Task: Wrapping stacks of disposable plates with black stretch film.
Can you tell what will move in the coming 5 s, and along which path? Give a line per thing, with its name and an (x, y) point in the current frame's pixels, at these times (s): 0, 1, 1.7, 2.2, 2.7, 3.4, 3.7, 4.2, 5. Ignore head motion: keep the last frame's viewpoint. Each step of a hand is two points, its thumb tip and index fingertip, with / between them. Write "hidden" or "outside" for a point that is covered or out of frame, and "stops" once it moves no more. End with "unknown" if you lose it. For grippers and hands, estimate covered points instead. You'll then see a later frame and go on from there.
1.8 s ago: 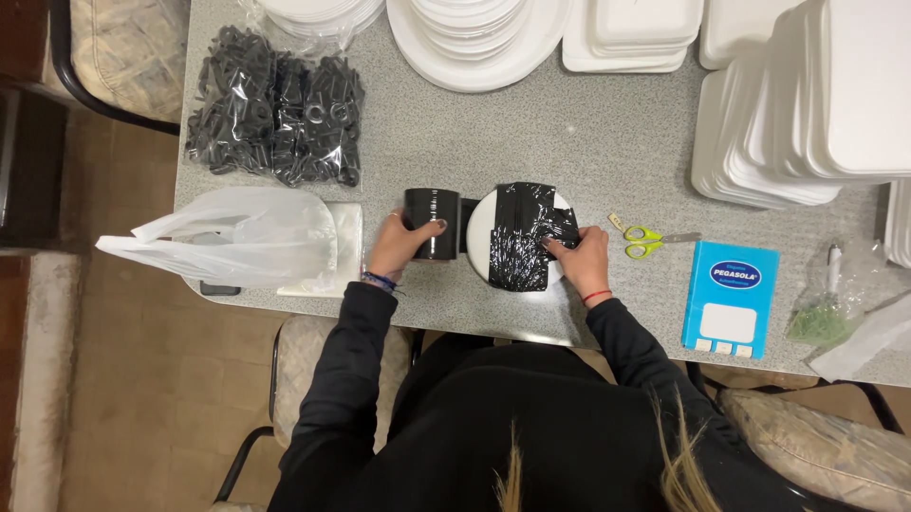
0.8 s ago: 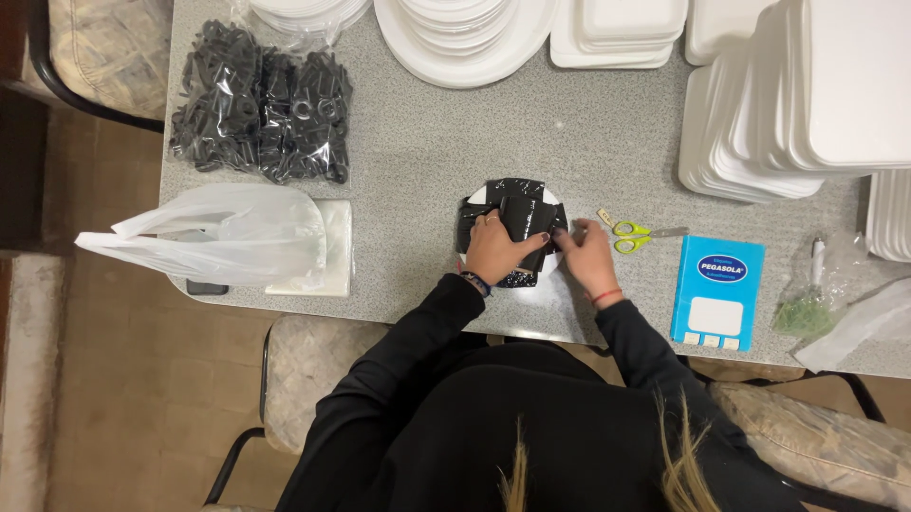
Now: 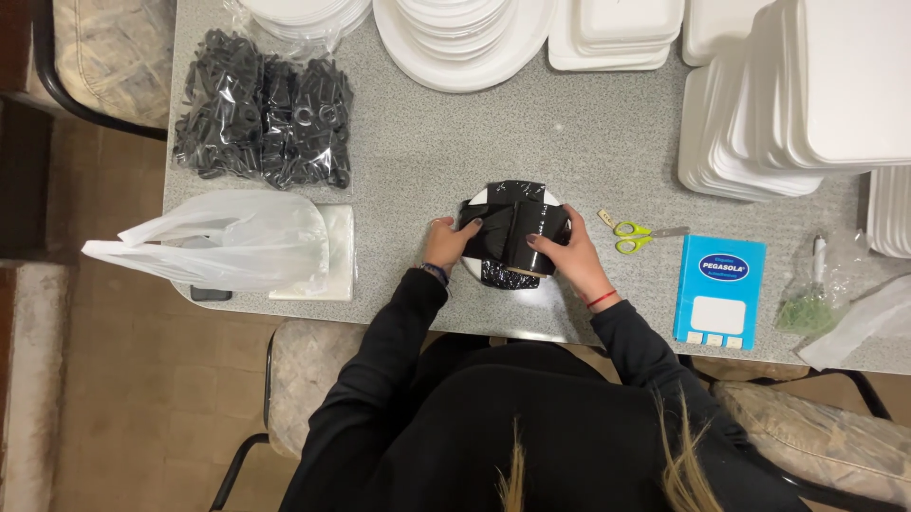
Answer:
roll of black stretch film: (537, 238) (570, 238) (591, 235) (591, 239) (592, 238) (603, 229) (602, 229) (591, 231) (569, 235)
stack of round plates in black film: (512, 235) (507, 227) (505, 218) (505, 217) (504, 208) (497, 201) (497, 199) (515, 206) (505, 217)
left hand: (476, 222)/(452, 219) (488, 224)/(481, 212) (487, 218)/(476, 205) (489, 215)/(473, 199) (486, 204)/(469, 185) (463, 192)/(459, 175) (455, 191)/(454, 176) (455, 188)/(468, 182) (462, 184)/(482, 186)
right hand: (533, 241)/(564, 207) (550, 236)/(589, 206) (564, 232)/(617, 191) (578, 235)/(604, 199) (587, 225)/(606, 191) (599, 218)/(611, 188) (602, 211)/(611, 189) (597, 208)/(597, 193) (583, 222)/(589, 179)

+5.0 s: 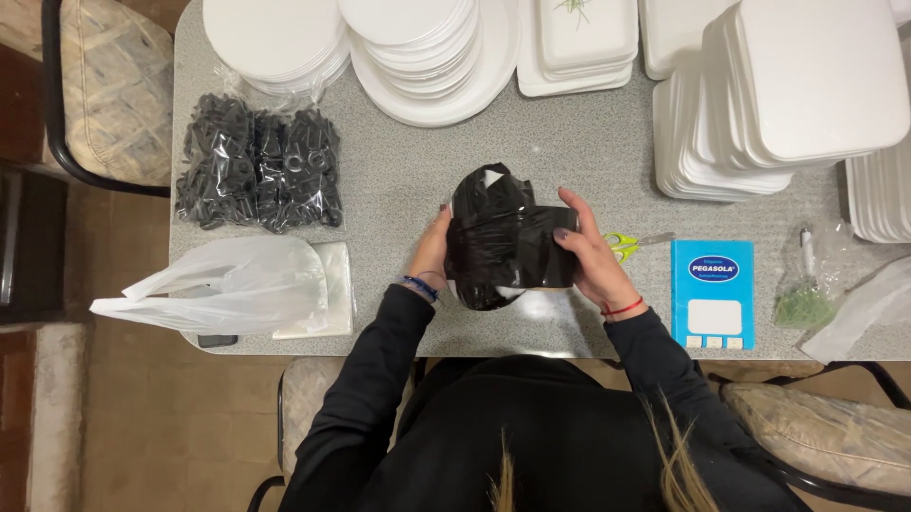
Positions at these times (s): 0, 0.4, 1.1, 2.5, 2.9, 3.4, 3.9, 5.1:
roll of black stretch film: (548, 247) (537, 238) (566, 224) (562, 235) (575, 226) (588, 219) (582, 164) (561, 167)
stack of round plates in black film: (490, 236) (481, 233) (480, 219) (452, 270) (465, 285) (464, 285) (488, 255) (511, 264)
left hand: (445, 208)/(466, 209) (446, 203)/(472, 211) (447, 194)/(476, 202) (451, 195)/(492, 203) (448, 190)/(503, 207) (454, 226)/(486, 202) (445, 224)/(490, 172) (492, 214)/(512, 181)
right hand: (559, 234)/(561, 193) (572, 232)/(552, 227) (609, 215)/(564, 200) (556, 259)/(574, 198) (559, 258)/(600, 181) (567, 253)/(617, 168) (564, 214)/(618, 112) (552, 220)/(573, 121)

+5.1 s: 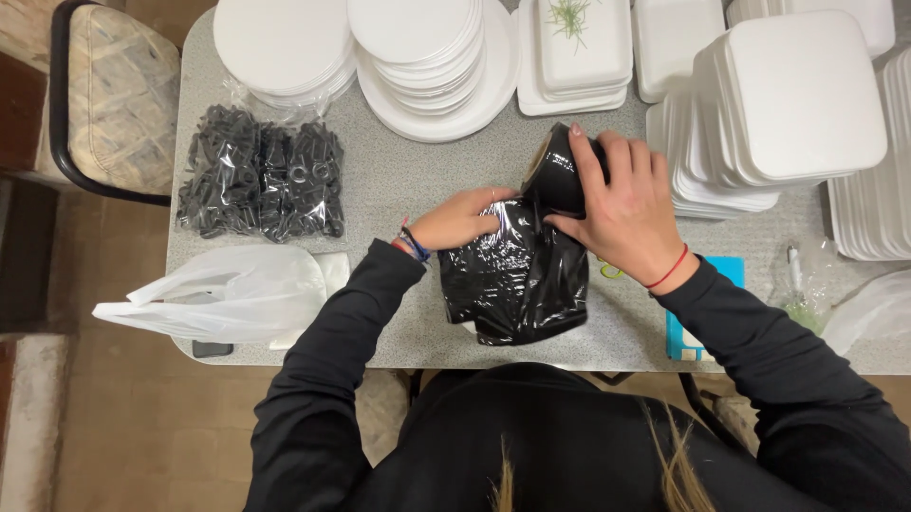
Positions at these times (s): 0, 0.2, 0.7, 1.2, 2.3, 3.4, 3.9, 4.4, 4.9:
roll of black stretch film: (564, 172) (550, 172) (552, 181) (569, 183) (562, 180) hidden hidden (515, 268) (520, 276)
stack of round plates in black film: (512, 270) (507, 270) (531, 285) (536, 291) (550, 271) (549, 227) (545, 181) (522, 155) (510, 124)
left hand: (494, 221)/(514, 191) (499, 222)/(515, 203) (540, 248)/(528, 226) (537, 236)/(526, 229) (541, 229)/(545, 184) (518, 179)/(513, 150) (502, 131)/(488, 110) (481, 112)/(474, 96) (467, 88)/(457, 67)
right hand: (554, 223)/(576, 129) (542, 228)/(558, 131) (544, 237)/(555, 139) (583, 224)/(555, 138) (573, 197)/(556, 159) (580, 211)/(564, 199) (564, 224)/(553, 216) (535, 252)/(527, 233) (535, 256)/(523, 237)

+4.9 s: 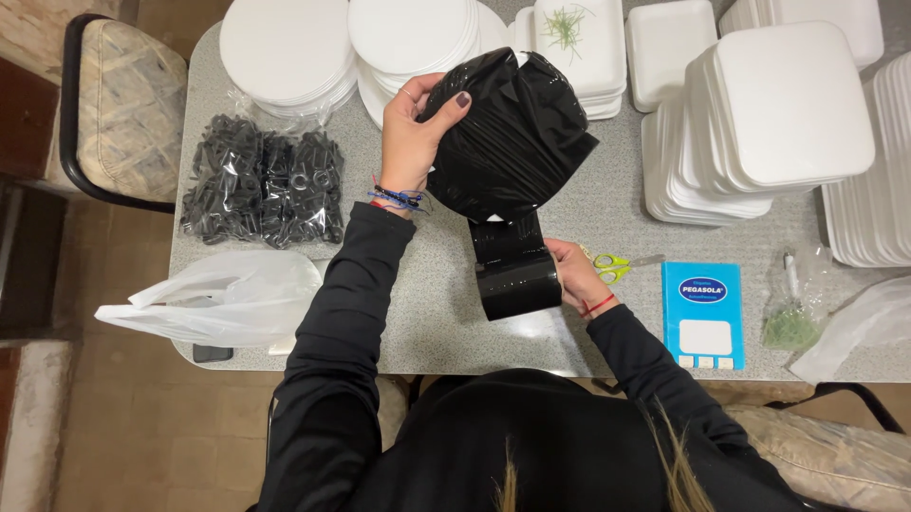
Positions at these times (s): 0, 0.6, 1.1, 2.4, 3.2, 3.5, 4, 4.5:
roll of black stretch film: (518, 284) (534, 285) (540, 274) hidden (537, 285) stops
stack of round plates in black film: (507, 135) (509, 136) (536, 186) (536, 234) (526, 184) (518, 164) (508, 145) (512, 132)
left hand: (464, 100)/(455, 81) (474, 119)/(456, 91) (503, 202)/(492, 162) (471, 267)/(482, 244) (470, 237)/(469, 207) (469, 226)/(463, 192) (467, 210)/(453, 174) (474, 199)/(452, 158)
right hand: (532, 265)/(521, 245) (546, 261)/(537, 245) (552, 251)/(547, 235) (595, 238)/(585, 218) (553, 250)/(552, 225) (546, 259)/(544, 235) (539, 273)/(531, 238) (538, 266)/(529, 236)

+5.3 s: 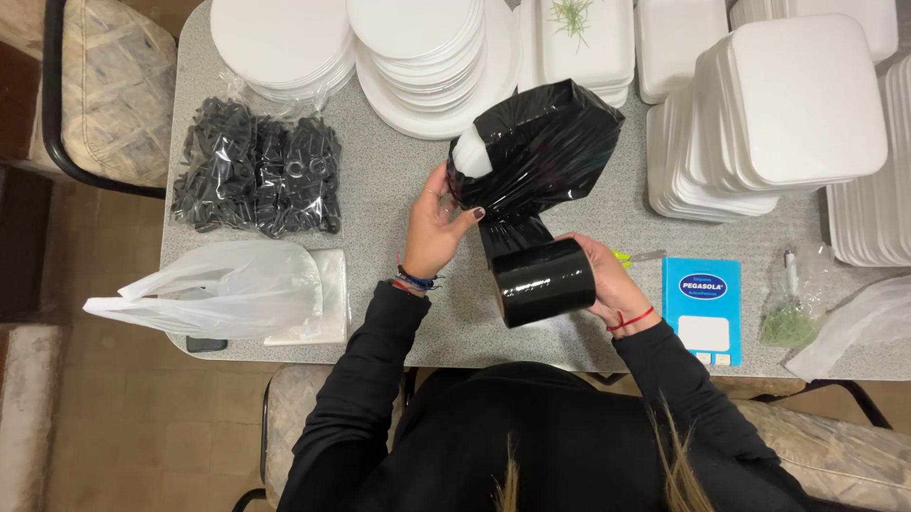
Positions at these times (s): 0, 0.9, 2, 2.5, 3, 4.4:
roll of black stretch film: (542, 282) (528, 283) (518, 272) (512, 264) (507, 224) (501, 201)
stack of round plates in black film: (534, 149) (500, 231) (507, 245) (507, 245) (508, 261) (502, 256)
left hand: (481, 213)/(458, 157) (473, 266)/(446, 219) (509, 297)/(500, 244) (506, 281)/(498, 244) (501, 253)/(497, 199) (497, 233)/(492, 179)
right hand: (560, 256)/(551, 244) (550, 277)/(540, 271) (551, 264)/(536, 270) (519, 294)/(548, 239) (515, 296)/(544, 244) (616, 278)/(627, 275)

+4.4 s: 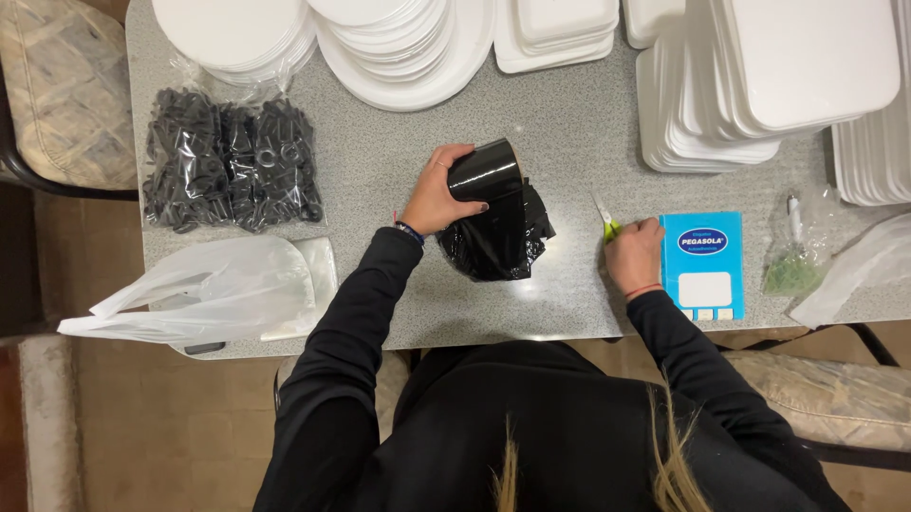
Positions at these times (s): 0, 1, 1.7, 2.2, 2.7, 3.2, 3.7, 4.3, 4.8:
yellow-green scissors: (608, 220) (568, 196) (554, 204) (545, 205) (549, 200) (553, 196) (549, 198) stops
right hand: (615, 240)/(627, 236) (583, 208)/(588, 206) (567, 215)/(581, 211) (555, 216)/(572, 213) (560, 214)/(578, 208) (567, 208)/(586, 200) (560, 211)/(586, 201) (555, 214)/(575, 206) (558, 219)/(576, 211)

